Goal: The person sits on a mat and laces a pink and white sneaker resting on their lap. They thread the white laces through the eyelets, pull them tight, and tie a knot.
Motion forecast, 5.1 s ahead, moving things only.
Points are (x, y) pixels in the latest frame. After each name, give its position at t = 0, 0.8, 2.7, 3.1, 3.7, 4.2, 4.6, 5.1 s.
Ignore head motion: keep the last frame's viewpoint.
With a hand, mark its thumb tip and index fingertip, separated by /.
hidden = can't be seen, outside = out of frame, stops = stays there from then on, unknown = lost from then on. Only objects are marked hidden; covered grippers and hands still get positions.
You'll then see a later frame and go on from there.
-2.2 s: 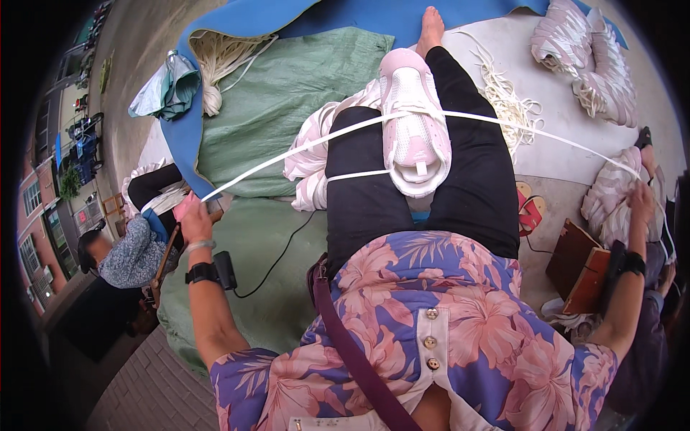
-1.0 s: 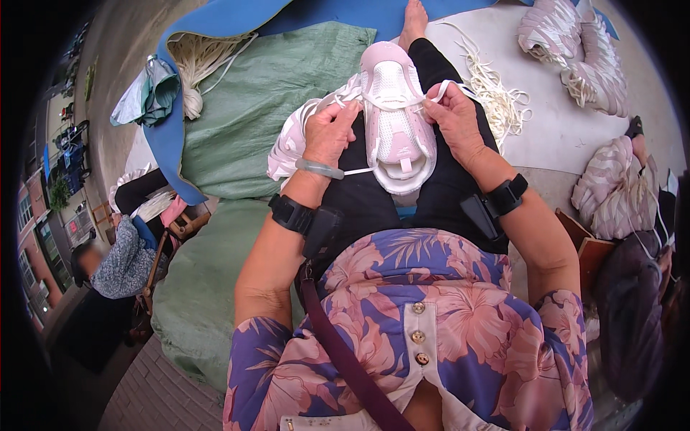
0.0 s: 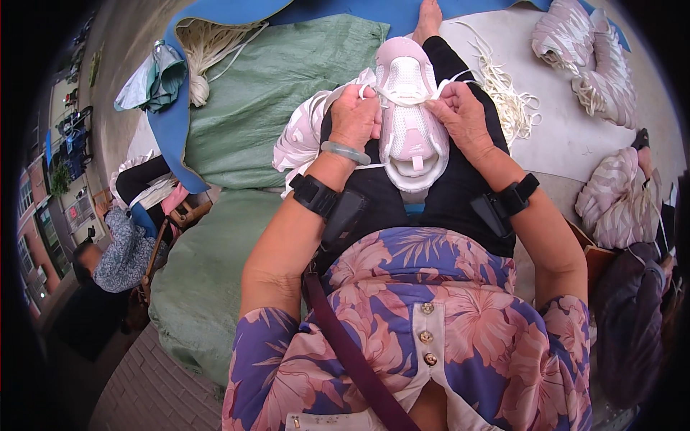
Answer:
left hand: (380, 100)/(377, 97) (399, 120)/(373, 92) (376, 119)/(382, 99) (373, 103)/(380, 92) (390, 104)/(391, 103) (381, 112)/(370, 105) (385, 119)/(370, 108) (407, 106)/(406, 101)
right hand: (427, 103)/(440, 98) (427, 108)/(430, 101) (487, 143)/(488, 122) (455, 139)/(450, 118) (500, 136)/(499, 131) (450, 139)/(460, 119) (463, 146)/(474, 153) (416, 131)/(428, 99)

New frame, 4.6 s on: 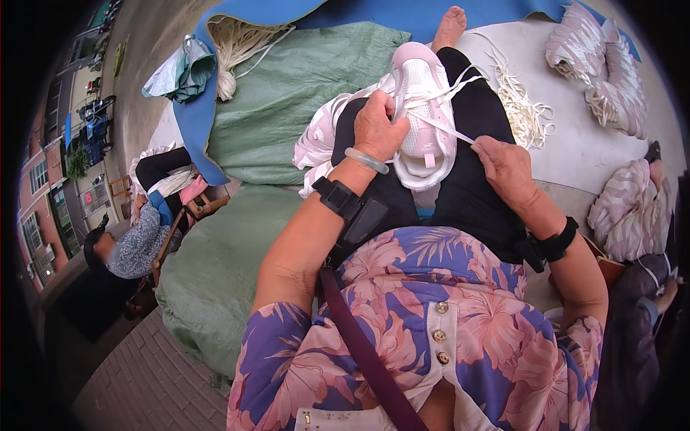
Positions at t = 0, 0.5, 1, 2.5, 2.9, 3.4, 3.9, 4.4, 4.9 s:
white shoelace: (423, 108) (434, 102) (439, 100) (416, 95) (426, 106) stops
left hand: (403, 119)/(390, 108) (424, 107)/(423, 102) (435, 115)/(433, 106) (403, 128)/(424, 109) (405, 125)/(411, 103) (383, 122)/(371, 124) (338, 150)/(332, 151) (280, 156)/(285, 147) (211, 200)/(209, 202)
right hand: (476, 146)/(487, 153) (432, 131)/(444, 100) (446, 126)/(442, 108) (422, 92)/(422, 85) (442, 111)/(445, 96) (437, 113)/(443, 96) (442, 116)/(450, 107) (539, 161)/(543, 153) (596, 202)/(598, 196)

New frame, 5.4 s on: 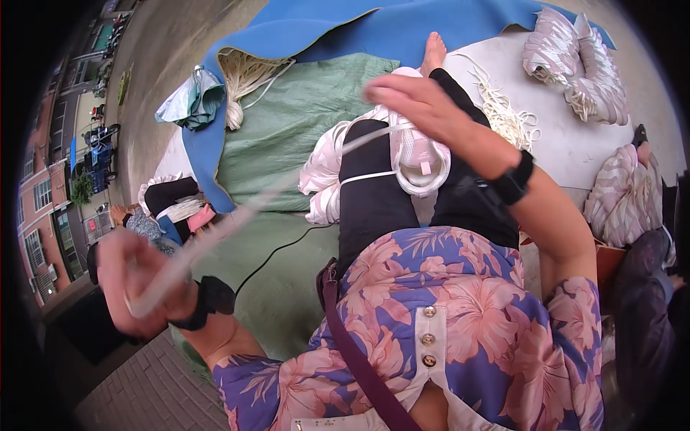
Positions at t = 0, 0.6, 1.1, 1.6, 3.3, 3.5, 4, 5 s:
white shoelace: (396, 127) (417, 124) (417, 135) (415, 128) stops
left hand: (140, 273)/(131, 240) (373, 222)/(372, 219) (209, 210)/(205, 204) (211, 216)/(209, 218) (387, 132)/(389, 139) (384, 131)/(386, 137) (390, 134)/(390, 141) (403, 143)/(391, 131)
right hand: (377, 97)/(375, 100) (445, 138)/(443, 128) (552, 135)/(542, 128) (601, 205)/(601, 194) (438, 126)/(438, 130) (439, 128)/(440, 132) (431, 134)/(438, 131) (439, 136)/(445, 134)

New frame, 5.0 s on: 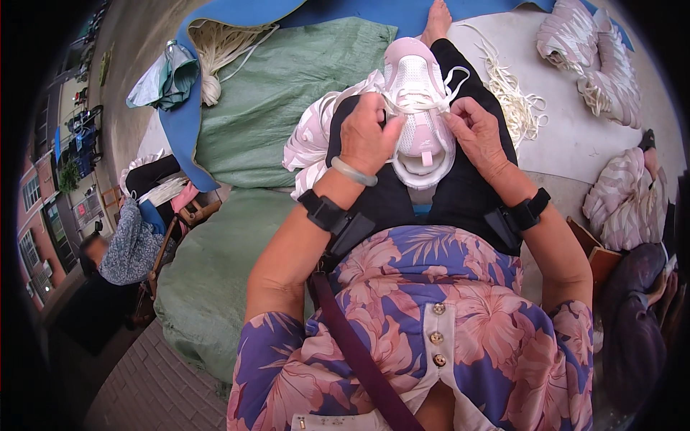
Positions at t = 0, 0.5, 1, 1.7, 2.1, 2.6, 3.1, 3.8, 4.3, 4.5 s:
white shoelace: (416, 106) (411, 101) (412, 105) (416, 107) (416, 107) (411, 108) (410, 109) (481, 155) (453, 160) (424, 128)
left hand: (402, 125)/(387, 110) (396, 133)/(394, 117) (397, 130)/(396, 113) (382, 110)/(383, 103) (369, 98)/(378, 109) (346, 109)/(331, 108) (378, 118)/(373, 110) (485, 125)/(490, 111) (430, 160)/(417, 160) (414, 156)/(423, 153)
right hand: (445, 119)/(451, 117) (405, 124)/(410, 121) (427, 133)/(426, 127) (527, 169)/(528, 160) (457, 140)/(459, 129) (447, 139)/(456, 136) (557, 165)/(556, 165) (558, 208)/(555, 196) (511, 177)/(513, 177) (462, 186)/(469, 180)

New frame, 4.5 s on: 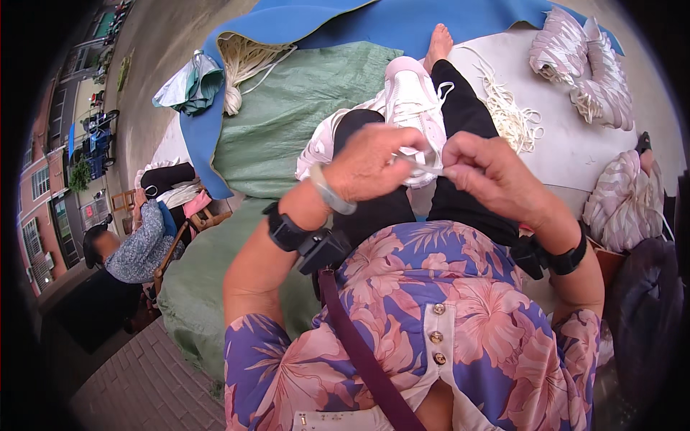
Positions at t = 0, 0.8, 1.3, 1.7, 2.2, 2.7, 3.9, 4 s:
left hand: (413, 149)/(421, 147) (459, 176)/(460, 188) (308, 105)/(312, 107) (416, 142)/(415, 138) (408, 140)/(405, 134) (405, 139)/(408, 129) (412, 131)/(411, 128) (412, 132)/(411, 128)
right hand: (454, 170)/(460, 166) (459, 171)/(466, 170) (441, 151)/(454, 144) (439, 150)/(447, 140) (431, 150)/(432, 132) (432, 145)/(429, 128) (429, 133)/(424, 122) (429, 133)/(424, 122)

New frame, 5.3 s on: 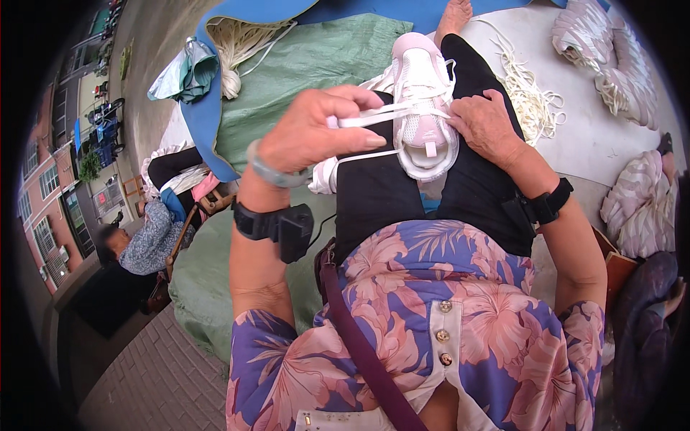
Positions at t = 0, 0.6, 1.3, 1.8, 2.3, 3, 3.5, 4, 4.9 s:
white shoelace: (418, 106) (430, 108) (441, 106) (447, 106) (428, 109) (430, 107) (429, 105) (431, 109) hidden
left hand: (373, 147)/(357, 146) (397, 105)/(400, 97) (433, 109)/(432, 106) (445, 113)/(437, 112) (365, 128)/(370, 124) (371, 132)/(370, 117) (412, 130)/(408, 124) (400, 158)/(386, 162) (414, 120)/(419, 115)
right hand: (454, 117)/(457, 113) (611, 196)/(615, 194) (447, 134)/(455, 107) (456, 125)/(453, 109) (447, 136)/(464, 97) (453, 112)/(462, 104) (445, 92)/(447, 108) (458, 89)/(452, 93) unknown

